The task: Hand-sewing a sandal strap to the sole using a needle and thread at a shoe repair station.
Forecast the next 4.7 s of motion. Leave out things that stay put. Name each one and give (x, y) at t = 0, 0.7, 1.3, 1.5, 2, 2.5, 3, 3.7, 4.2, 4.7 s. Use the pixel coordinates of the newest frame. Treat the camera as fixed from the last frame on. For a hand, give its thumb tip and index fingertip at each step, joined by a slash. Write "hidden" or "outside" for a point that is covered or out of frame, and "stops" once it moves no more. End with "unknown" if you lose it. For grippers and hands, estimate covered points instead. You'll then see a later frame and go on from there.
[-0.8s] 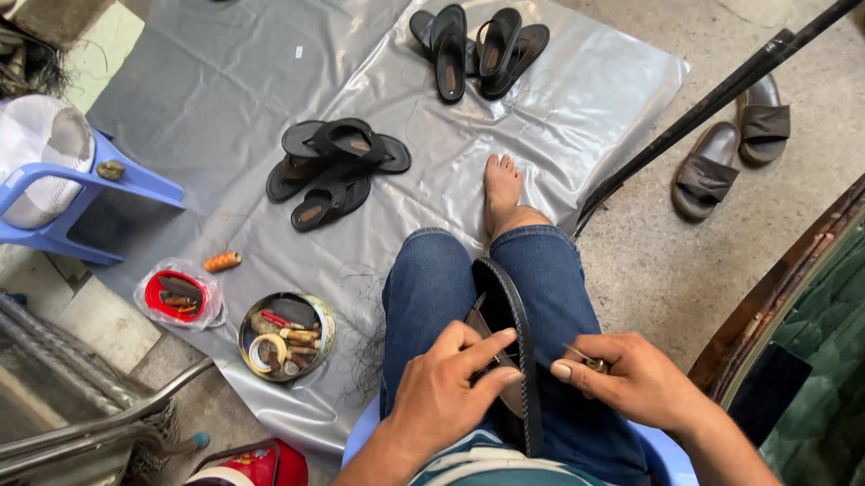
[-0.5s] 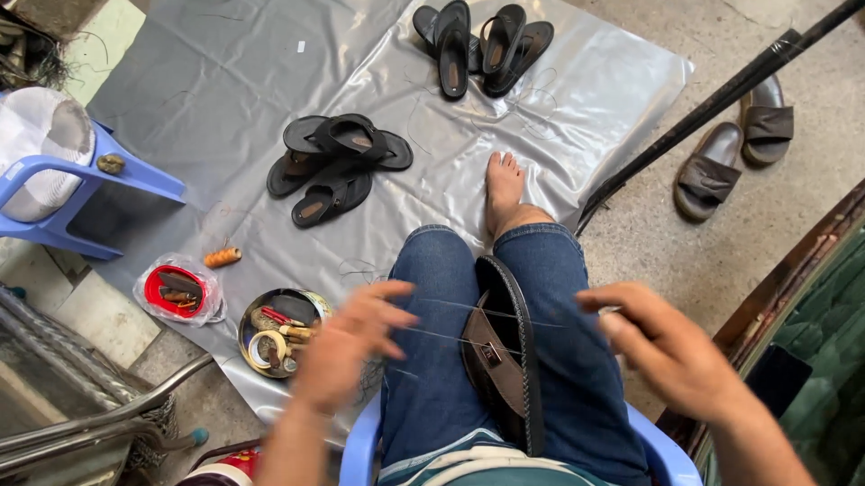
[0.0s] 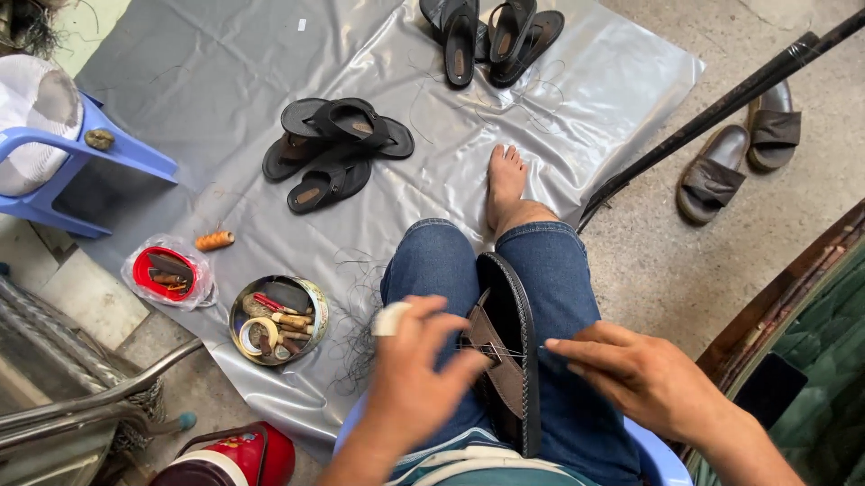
sewing awl needle: (568, 354) (555, 351) (557, 351) (554, 349) (551, 349) (560, 352) (546, 353) (550, 352) (546, 352) (586, 353)
thin sewing thread: (497, 350) hidden hidden hidden hidden hidden (524, 357) hidden hidden (534, 352)
left hand: (464, 352)/(451, 323) (526, 367)/(525, 355) (533, 365)/(533, 354) (529, 366)/(528, 355) (528, 364)/(527, 354) (535, 368)/(521, 379) (510, 370)/(504, 377) (518, 361)/(528, 352) (514, 363)/(524, 338) (506, 365)/(508, 347)
right hand: (576, 373)/(545, 344) (571, 364)/(535, 345) (575, 363)/(542, 346) (570, 362)/(539, 347) (562, 360)/(538, 346) (561, 358)/(551, 349) (558, 371)/(538, 348) (553, 367)/(534, 342) (557, 373)/(536, 345) (562, 378)/(550, 341)

